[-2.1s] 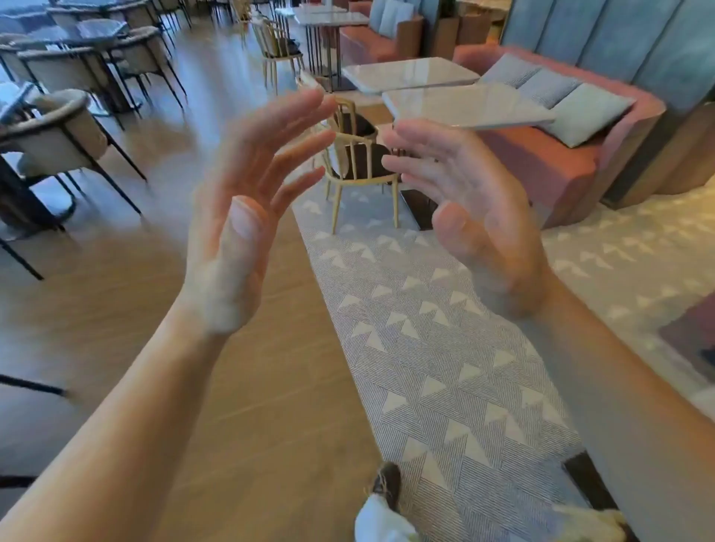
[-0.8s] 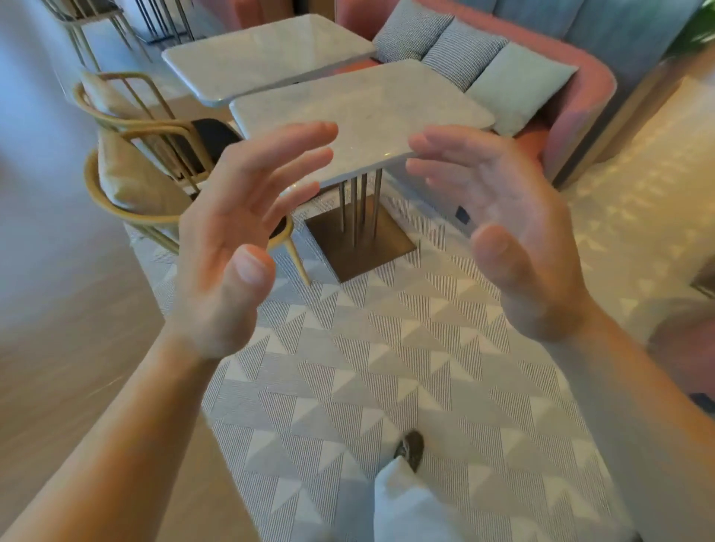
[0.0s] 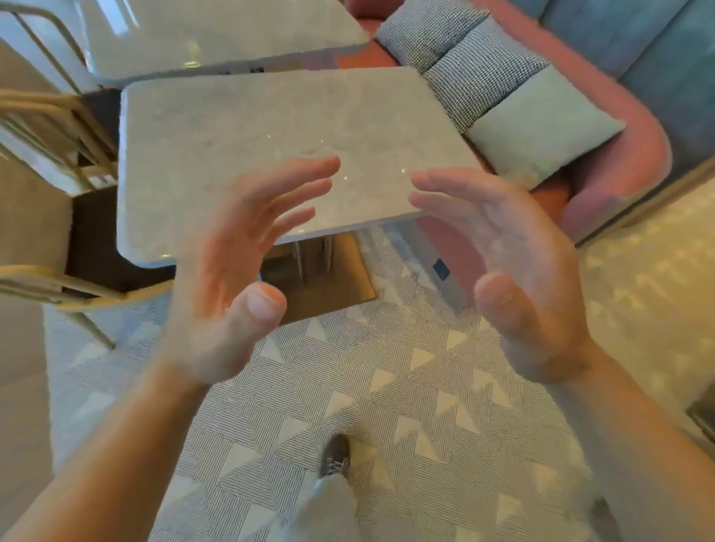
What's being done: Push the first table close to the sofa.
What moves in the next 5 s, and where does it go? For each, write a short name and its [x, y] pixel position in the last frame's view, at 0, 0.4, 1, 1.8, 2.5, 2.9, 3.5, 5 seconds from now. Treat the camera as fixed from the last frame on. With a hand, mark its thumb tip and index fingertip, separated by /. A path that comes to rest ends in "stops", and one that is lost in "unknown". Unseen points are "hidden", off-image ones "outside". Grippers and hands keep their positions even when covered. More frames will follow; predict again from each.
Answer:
grey marble pedestal table: [288, 151] [288, 151] [288, 151] [321, 152] [319, 139] [319, 132] [317, 125] [260, 132]
left hand: [281, 259]/[329, 167] [497, 199]/[462, 146] [427, 193]/[405, 170] [378, 220]/[357, 180] [381, 200]/[361, 163] [385, 189]/[362, 153] [388, 181]/[364, 146] [386, 141]/[364, 124]
right hand: [485, 248]/[431, 174] [572, 170]/[507, 146] [446, 186]/[429, 164] [391, 215]/[384, 177] [391, 196]/[384, 165] [393, 185]/[384, 152] [395, 178]/[385, 148] [401, 144]/[390, 124]

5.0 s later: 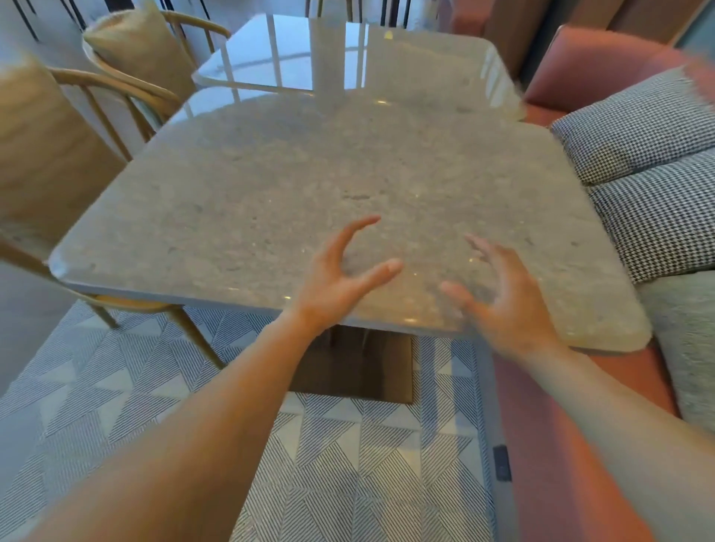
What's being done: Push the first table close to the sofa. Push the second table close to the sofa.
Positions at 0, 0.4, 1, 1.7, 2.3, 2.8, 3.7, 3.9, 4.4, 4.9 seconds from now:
grey marble pedestal table: [357, 201] [357, 201] [357, 201] [357, 201] [357, 201] [357, 201] [357, 201] [357, 201] [296, 206] [263, 177]

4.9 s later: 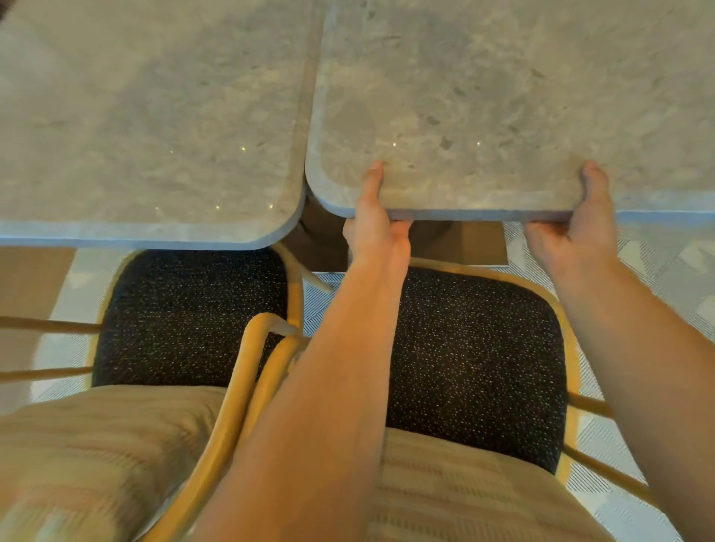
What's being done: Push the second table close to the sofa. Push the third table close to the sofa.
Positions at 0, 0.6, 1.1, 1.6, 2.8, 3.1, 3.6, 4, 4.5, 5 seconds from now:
grey marble pedestal table: [525, 67] [533, 70] outside outside hidden hidden hidden hidden hidden hidden
left hand: [390, 169]/[374, 185] [385, 205]/[366, 217] unknown
right hand: [571, 154]/[559, 158] [582, 196]/[565, 204] unknown

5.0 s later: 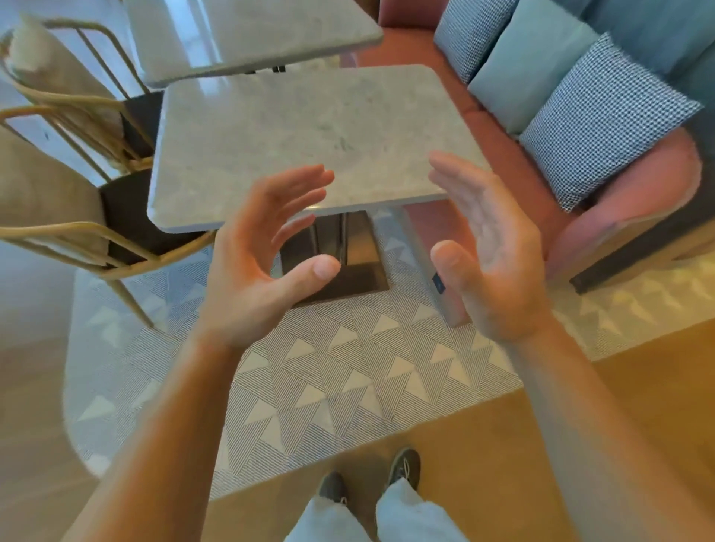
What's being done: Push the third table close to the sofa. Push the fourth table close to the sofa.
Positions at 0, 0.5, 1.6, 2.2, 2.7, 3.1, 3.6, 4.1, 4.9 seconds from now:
grey marble pedestal table: [313, 136] [313, 136] [318, 136] [324, 128] [326, 124] [323, 124] [333, 128] stops
left hand: [338, 244]/[318, 166] [346, 175]/[314, 134] [338, 202]/[330, 164] [355, 184]/[343, 147] [369, 173]/[353, 139] [369, 172]/[352, 140] [360, 65]/[328, 61] [263, 61]/[218, 13] outside
right hand: [436, 232]/[427, 160] [366, 166]/[372, 135] [351, 199]/[363, 166] [367, 180]/[373, 150] [379, 170]/[381, 137] [380, 169]/[381, 138] [410, 63]/[403, 52] [292, 15]/outside outside

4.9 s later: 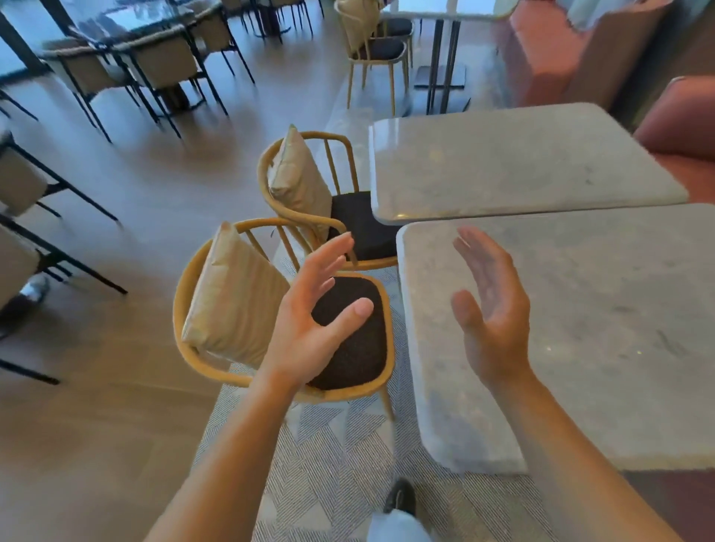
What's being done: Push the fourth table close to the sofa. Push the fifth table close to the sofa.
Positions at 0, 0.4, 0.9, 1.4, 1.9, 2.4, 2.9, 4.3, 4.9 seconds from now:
grey marble pedestal table: [581, 324] [581, 324] [581, 324] [581, 324] [550, 336] [534, 333] [490, 319] [460, 269] [460, 269]
left hand: [371, 293]/[350, 230] [282, 181]/[286, 143] [247, 189]/[280, 165] [340, 217]/[359, 215] [412, 251]/[415, 266] [414, 261]/[408, 259] [387, 261]/[389, 263] [240, 112]/[262, 120] outside
right hand: [459, 280]/[465, 225] [333, 175]/[365, 145] [258, 222]/[317, 218] [341, 255]/[372, 269] [436, 337]/[443, 344] [432, 326]/[437, 334] [398, 325]/[404, 338] [238, 165]/[269, 182] outside/[151, 3]

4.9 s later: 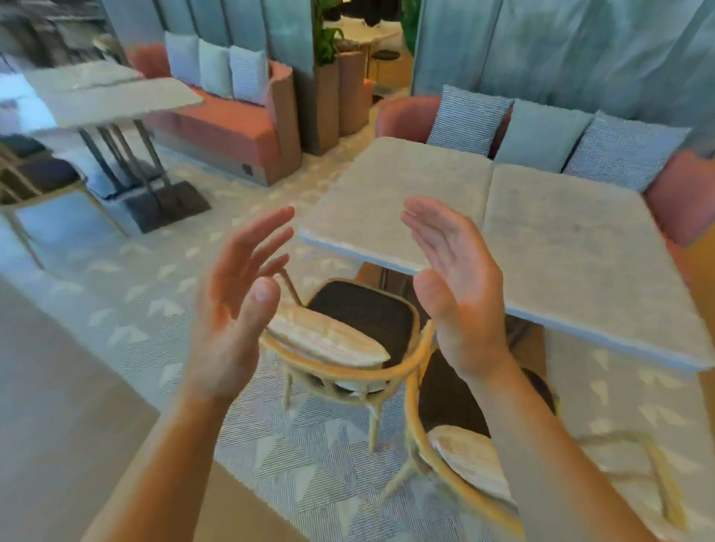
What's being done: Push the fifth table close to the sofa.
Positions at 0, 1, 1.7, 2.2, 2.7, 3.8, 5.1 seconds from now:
left hand: [266, 264]/[279, 201] outside outside [13, 8]/[18, 10] [79, 66]/[75, 61] [118, 116]/[111, 107] [137, 106]/[126, 100]
right hand: [415, 258]/[406, 204] [1, 69]/[24, 57] [14, 33]/[34, 33] [48, 16]/[56, 19] [83, 58]/[87, 56] [122, 117]/[122, 110] [141, 110]/[135, 102]

